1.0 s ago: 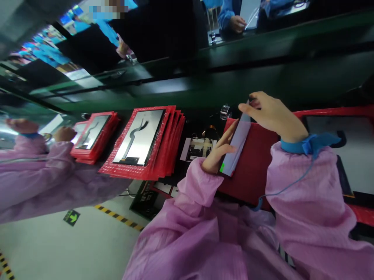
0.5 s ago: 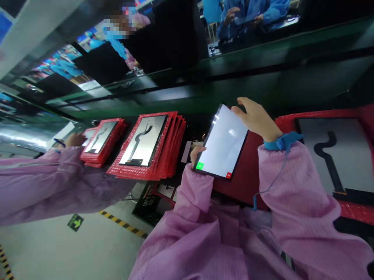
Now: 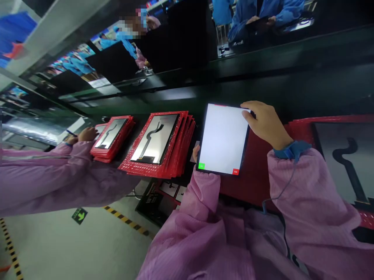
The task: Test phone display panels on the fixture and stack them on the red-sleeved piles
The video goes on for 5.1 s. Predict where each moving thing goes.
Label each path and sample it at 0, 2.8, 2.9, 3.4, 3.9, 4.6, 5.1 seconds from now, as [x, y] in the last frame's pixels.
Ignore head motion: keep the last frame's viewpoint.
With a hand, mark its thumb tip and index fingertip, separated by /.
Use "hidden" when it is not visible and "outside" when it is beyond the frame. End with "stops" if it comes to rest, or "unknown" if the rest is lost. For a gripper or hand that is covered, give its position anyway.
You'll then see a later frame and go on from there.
display panel with silver back and black flex cable: [223, 139] hidden [215, 137] [214, 136] [215, 134] [214, 134] [216, 139]
clear protective film: hidden [253, 152] [253, 153] [247, 153] [244, 153] [251, 149] [244, 144]
right hand: [243, 111]/[236, 105] [266, 112]/[265, 116] [266, 111]/[265, 116] [266, 113]/[264, 117] [261, 112]/[264, 118] [265, 112]/[263, 118] [263, 115]/[263, 121]

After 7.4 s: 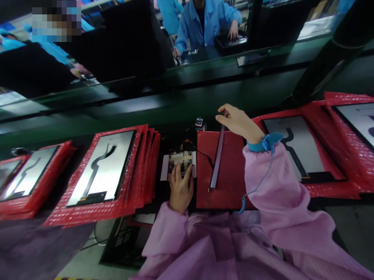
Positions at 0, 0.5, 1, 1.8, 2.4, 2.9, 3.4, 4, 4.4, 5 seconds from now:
display panel with silver back and black flex cable: [217, 156] [234, 160] [222, 159] [220, 162] [220, 162] [220, 162] [220, 162] [220, 162] [222, 162] [223, 164]
orange flex connector cable: [196, 150] [196, 150] [196, 150] [194, 149] [193, 153] [193, 154] [195, 154] [183, 138] stops
left hand: [190, 177]/[192, 166] [199, 185]/[199, 170] [195, 185]/[201, 169] [194, 146]/[198, 142] [191, 157]/[192, 158] [193, 156]/[190, 162] [194, 156]/[193, 162] [182, 157]/[175, 144] [213, 189]/[206, 172] [205, 187]/[194, 168]
right hand: [218, 117]/[218, 114] [241, 130]/[249, 107] [231, 136]/[235, 122] [200, 155]/[201, 155] [196, 154]/[198, 159] [196, 159]/[196, 161] [197, 159]/[199, 161] [221, 135]/[218, 134] [232, 129]/[229, 132] [250, 119]/[249, 119]

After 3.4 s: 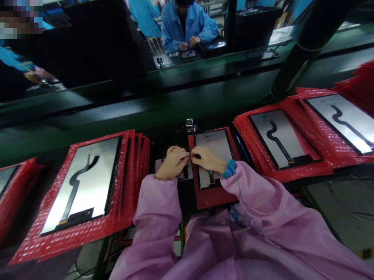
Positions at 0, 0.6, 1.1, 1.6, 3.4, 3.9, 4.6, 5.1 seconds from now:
display panel with silver back and black flex cable: [213, 158] [213, 158] [216, 159] [220, 159] hidden hidden [80, 179] [80, 179]
red bubble-wrap sleeve: [214, 167] [214, 167] [216, 168] [221, 166] hidden hidden [83, 188] [83, 188]
display panel with silver back and black flex cable: [279, 138] [279, 138] [279, 138] [279, 138] [279, 138] [279, 138] [279, 138] [281, 149]
red bubble-wrap sleeve: [281, 144] [281, 144] [281, 144] [281, 144] [281, 144] [281, 144] [281, 144] [284, 155]
orange flex connector cable: [188, 155] [176, 139] stops
left hand: [187, 157]/[188, 163] [176, 158]/[167, 145] [210, 187]/[202, 170] [204, 184]/[189, 168] unknown
right hand: [191, 159]/[193, 161] [212, 132]/[210, 132] [222, 126]/[219, 129] [238, 114]/[238, 115] [191, 130]/[192, 114] [205, 162]/[201, 150] [278, 173]/[283, 168] [277, 182]/[272, 183]

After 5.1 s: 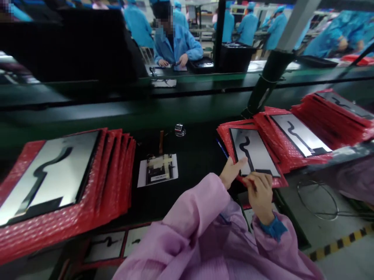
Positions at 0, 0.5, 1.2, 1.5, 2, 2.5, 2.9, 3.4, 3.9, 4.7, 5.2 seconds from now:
display panel with silver back and black flex cable: [253, 152] [211, 168] [202, 166] [203, 162] stops
red bubble-wrap sleeve: [254, 156] [210, 176] [203, 171] [204, 165] stops
blue marker pen: [223, 149] [223, 149] [223, 149] [222, 147] [221, 182] [232, 170] [219, 176] [228, 174] [282, 151] [266, 171] [233, 183]
left hand: [247, 159]/[243, 156] [198, 176]/[198, 168] [208, 189]/[199, 171] [208, 186]/[200, 169] [216, 191]/[218, 198] [186, 190]/[189, 189] [188, 190]/[192, 183] [189, 189]/[190, 178] [189, 192]/[190, 182] [210, 195]/[213, 193] [217, 198]/[223, 194]
right hand: [248, 177]/[245, 179] [238, 185]/[237, 172] [221, 158]/[220, 152] [222, 156]/[221, 154] [210, 181]/[213, 189] [218, 166]/[221, 166] [205, 173]/[212, 180] [216, 168]/[217, 173] [267, 147]/[273, 153] [256, 165]/[253, 173] [220, 179]/[216, 187]

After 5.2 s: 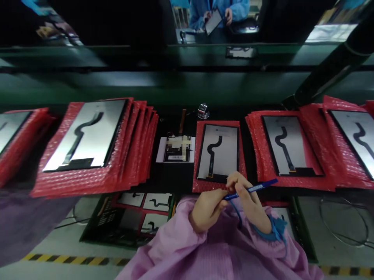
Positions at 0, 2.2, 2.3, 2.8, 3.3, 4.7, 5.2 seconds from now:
blue marker pen: [250, 190] [246, 140] stops
orange flex connector cable: [182, 121] [194, 133] [196, 137] [198, 143] [199, 143] [186, 140] [180, 138]
left hand: [227, 203]/[234, 197] [193, 132]/[195, 136] [194, 136]/[196, 139] [197, 143]/[194, 147] [197, 143]/[195, 147] [181, 140]/[184, 141] [191, 161]/[186, 151]

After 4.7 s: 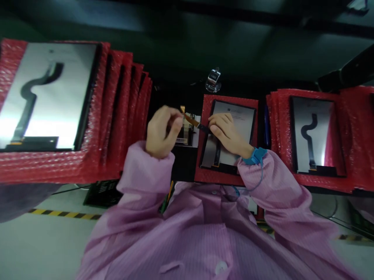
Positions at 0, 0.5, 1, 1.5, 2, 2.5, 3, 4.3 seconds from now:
display panel with silver back and black flex cable: [228, 138] [228, 138] [228, 138] [228, 138] [188, 125] [173, 127] [194, 113] hidden
orange flex connector cable: [191, 120] [184, 117] [184, 117] [184, 117] hidden hidden hidden hidden
left hand: [185, 121]/[188, 121] [195, 146]/[189, 132] [190, 148]/[190, 139] [199, 165]/[201, 156] [169, 115]/[183, 109] [139, 117]/[155, 120] [151, 111]/[188, 100] unknown
right hand: [211, 126]/[209, 130] [222, 117]/[215, 123] [244, 145]/[242, 140] [252, 166]/[251, 150] [198, 162]/[199, 133] [198, 157]/[205, 131] [200, 152]/[218, 120] [190, 133]/[184, 112]

